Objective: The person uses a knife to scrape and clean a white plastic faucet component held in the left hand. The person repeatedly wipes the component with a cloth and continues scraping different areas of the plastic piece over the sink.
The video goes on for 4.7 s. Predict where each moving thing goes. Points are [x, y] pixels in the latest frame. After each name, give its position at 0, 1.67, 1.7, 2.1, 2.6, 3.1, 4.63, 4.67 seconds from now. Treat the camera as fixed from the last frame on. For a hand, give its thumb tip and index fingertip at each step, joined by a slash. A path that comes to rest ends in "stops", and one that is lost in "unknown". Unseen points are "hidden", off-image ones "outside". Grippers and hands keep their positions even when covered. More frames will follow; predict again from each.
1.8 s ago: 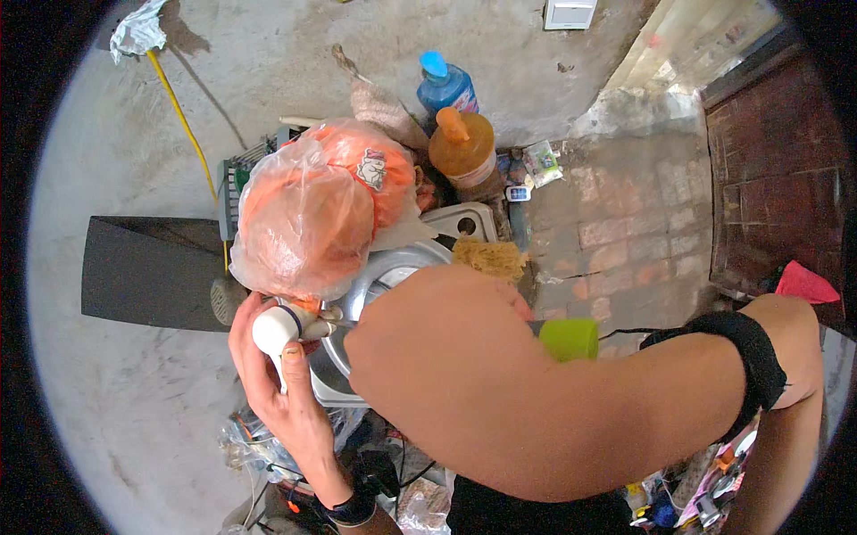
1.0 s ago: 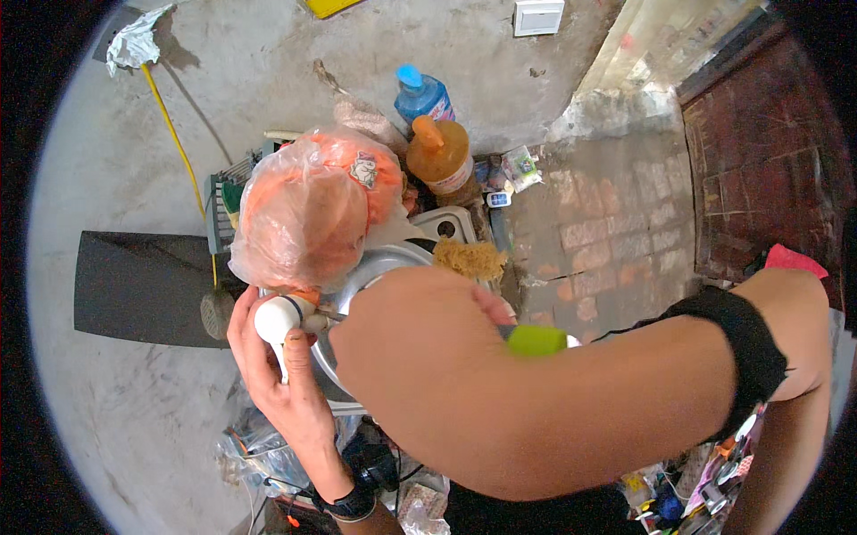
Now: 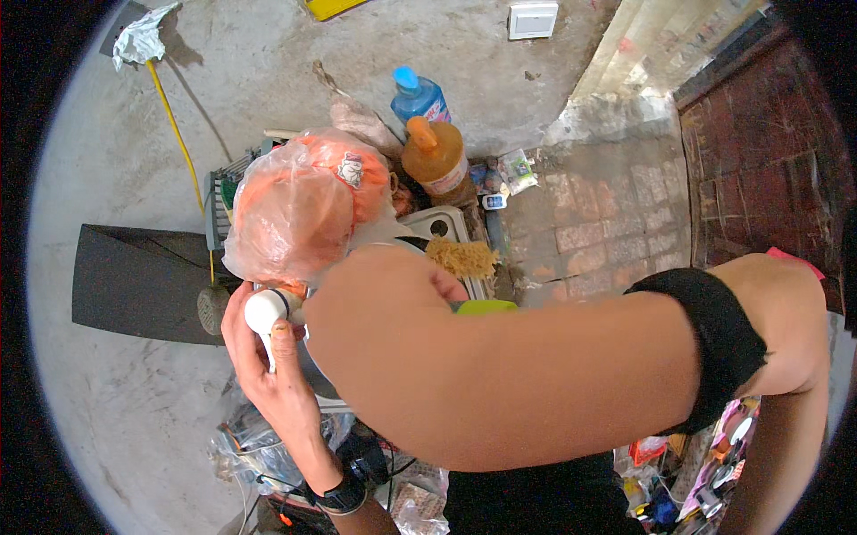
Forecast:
knife with gray and green handle: [479, 308] [424, 390] [423, 387] [397, 368] hidden hidden hidden hidden
left hand: [277, 315]/[258, 289] [416, 387]/[421, 360] [414, 385]/[421, 359] [363, 370]/[363, 363] [357, 393]/[334, 351] [336, 394]/[327, 350] [366, 376]/[353, 342] [362, 374]/[351, 342]
right hand: [393, 367]/[384, 335] [405, 365]/[422, 400] [402, 361]/[420, 397] [441, 375]/[449, 349] [289, 376]/[276, 261] [319, 393]/[298, 267] [269, 388]/[275, 240] [268, 387]/[275, 239]

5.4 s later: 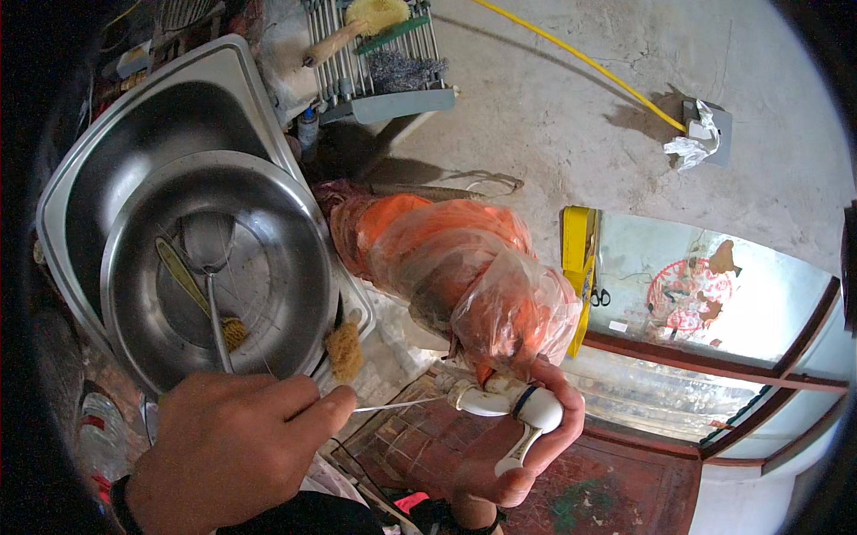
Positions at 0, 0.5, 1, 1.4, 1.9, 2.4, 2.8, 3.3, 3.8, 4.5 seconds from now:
knife with gray and green handle: [364, 409] [379, 417] [357, 397] [359, 394] [359, 390] [333, 371] [363, 392] [360, 387] [348, 372] [361, 381]
left hand: [318, 434]/[338, 401] [320, 433]/[345, 403] [295, 427]/[318, 393] [297, 425]/[323, 388] [301, 423]/[322, 386] [284, 396]/[294, 368] [304, 426]/[322, 388] [299, 419]/[320, 381] [287, 401]/[303, 368] [297, 408]/[316, 375]
right hand: [526, 482]/[569, 379] [516, 489]/[564, 383] [523, 500]/[564, 381] [525, 488]/[567, 377] [525, 492]/[566, 377] [519, 497]/[567, 381] [527, 480]/[568, 378] [519, 491]/[565, 382] stops

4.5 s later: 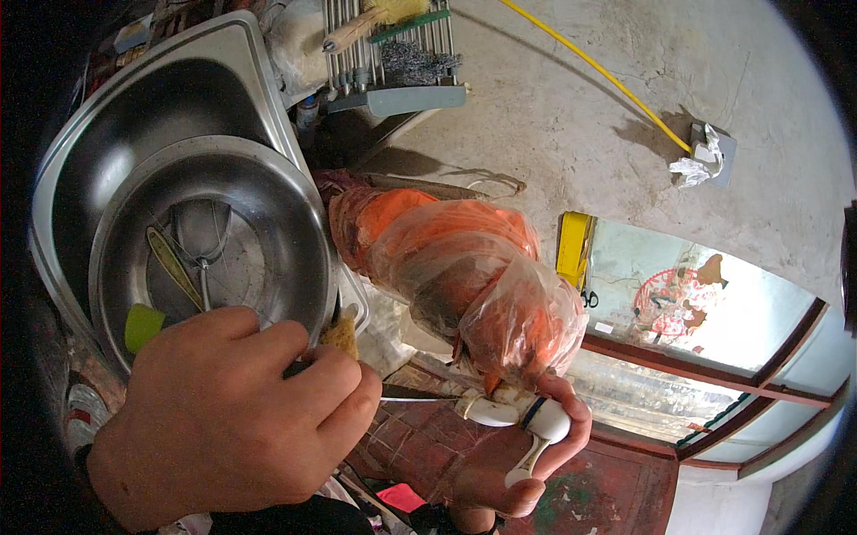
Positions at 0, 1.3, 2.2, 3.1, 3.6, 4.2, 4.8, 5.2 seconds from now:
knife with gray and green handle: [387, 393] [389, 389] [357, 368] [381, 436] [387, 431] [397, 440] [408, 433] [420, 437]
left hand: [319, 423]/[341, 390] [320, 412]/[347, 382] [306, 394]/[320, 367] [352, 449]/[356, 420] [366, 455]/[364, 428] [383, 460]/[382, 441] [394, 452]/[390, 435] [409, 456]/[404, 438]

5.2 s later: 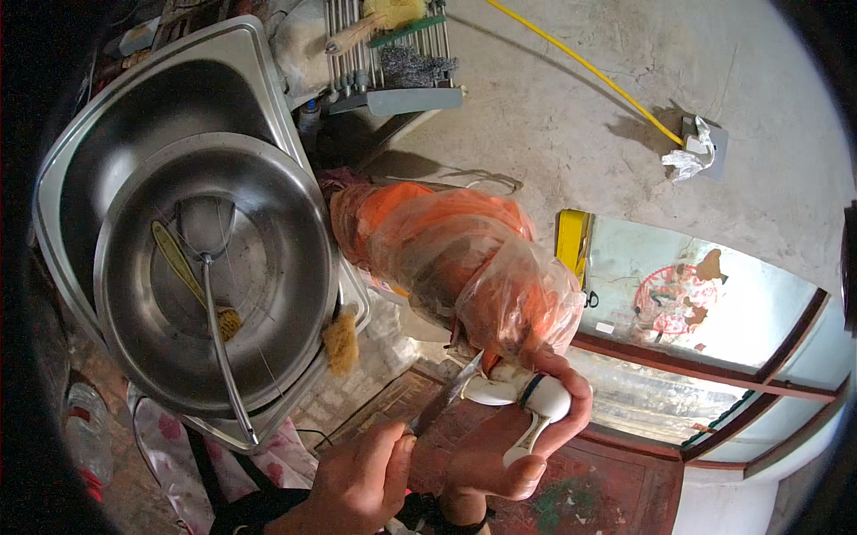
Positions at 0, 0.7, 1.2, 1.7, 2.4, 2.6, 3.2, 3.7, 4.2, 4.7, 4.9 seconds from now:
knife with gray and green handle: [418, 425] [421, 427] [423, 429] [401, 435] [368, 436] [368, 435] [340, 421] [369, 434] [344, 422] [374, 439] [376, 435]
left hand: [406, 445]/[401, 426] [408, 447]/[402, 431] [412, 444]/[407, 430] [381, 448]/[379, 434] [338, 460]/[344, 435] [336, 460]/[345, 435] [318, 451]/[318, 432] [333, 457]/[344, 433] [328, 447]/[326, 434] [346, 461]/[350, 445] [340, 456]/[352, 430]
right hand: [547, 458]/[580, 366] [551, 471]/[581, 369] [549, 482]/[578, 371] [564, 473]/[576, 366] [556, 469]/[573, 359] unknown

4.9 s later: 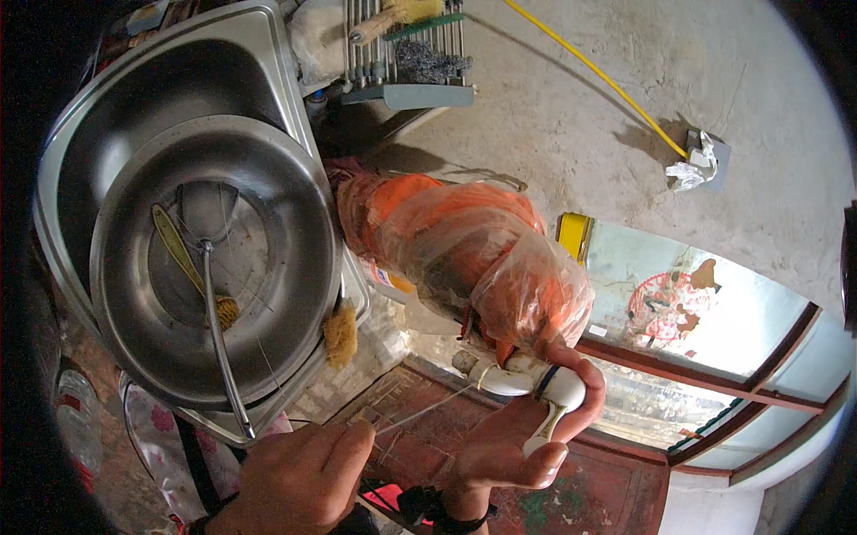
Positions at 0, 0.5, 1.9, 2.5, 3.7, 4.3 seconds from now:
knife with gray and green handle: [384, 431] [362, 418] [386, 431] [386, 430] [388, 432] [359, 415]
left hand: [347, 452]/[360, 426] [334, 441]/[340, 419] [354, 448]/[361, 425] [352, 449]/[361, 425] [358, 457]/[363, 433] [346, 438]/[342, 423]
right hand: [580, 455]/[584, 354] [593, 445]/[583, 351] [587, 449]/[585, 351] [590, 448]/[584, 352] [596, 440]/[588, 351] [588, 442]/[589, 356]

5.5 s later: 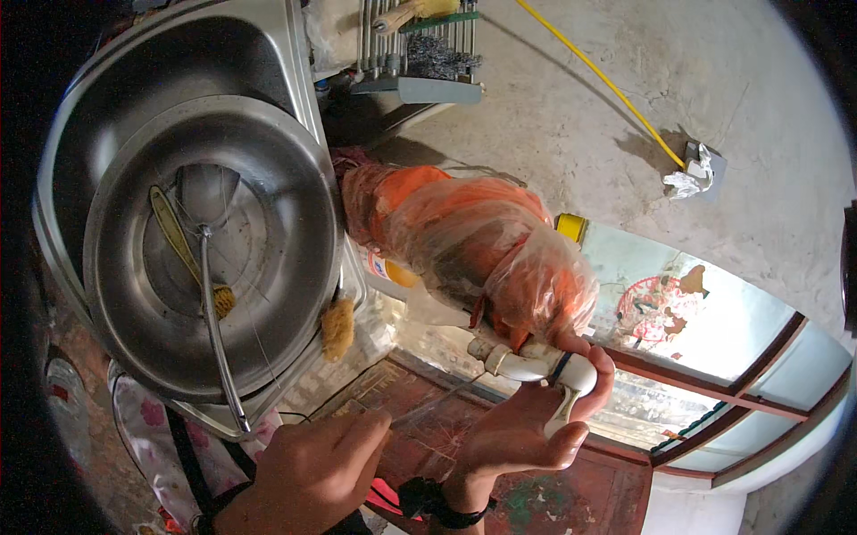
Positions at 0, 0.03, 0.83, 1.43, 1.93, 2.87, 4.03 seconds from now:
knife with gray and green handle: [399, 421] [398, 419] [406, 423] [409, 423] [395, 407] [413, 419] [419, 407]
left hand: [378, 444]/[380, 421] [377, 440]/[378, 418] [381, 445]/[384, 423] [385, 448]/[388, 426] [373, 431]/[372, 410] [396, 440]/[391, 421] [395, 435]/[397, 414]
right hand: [605, 423]/[603, 344] [608, 423]/[602, 344] [604, 426]/[599, 346] [614, 426]/[601, 345] [613, 426]/[605, 346] [621, 415]/[608, 334] [625, 415]/[612, 337]

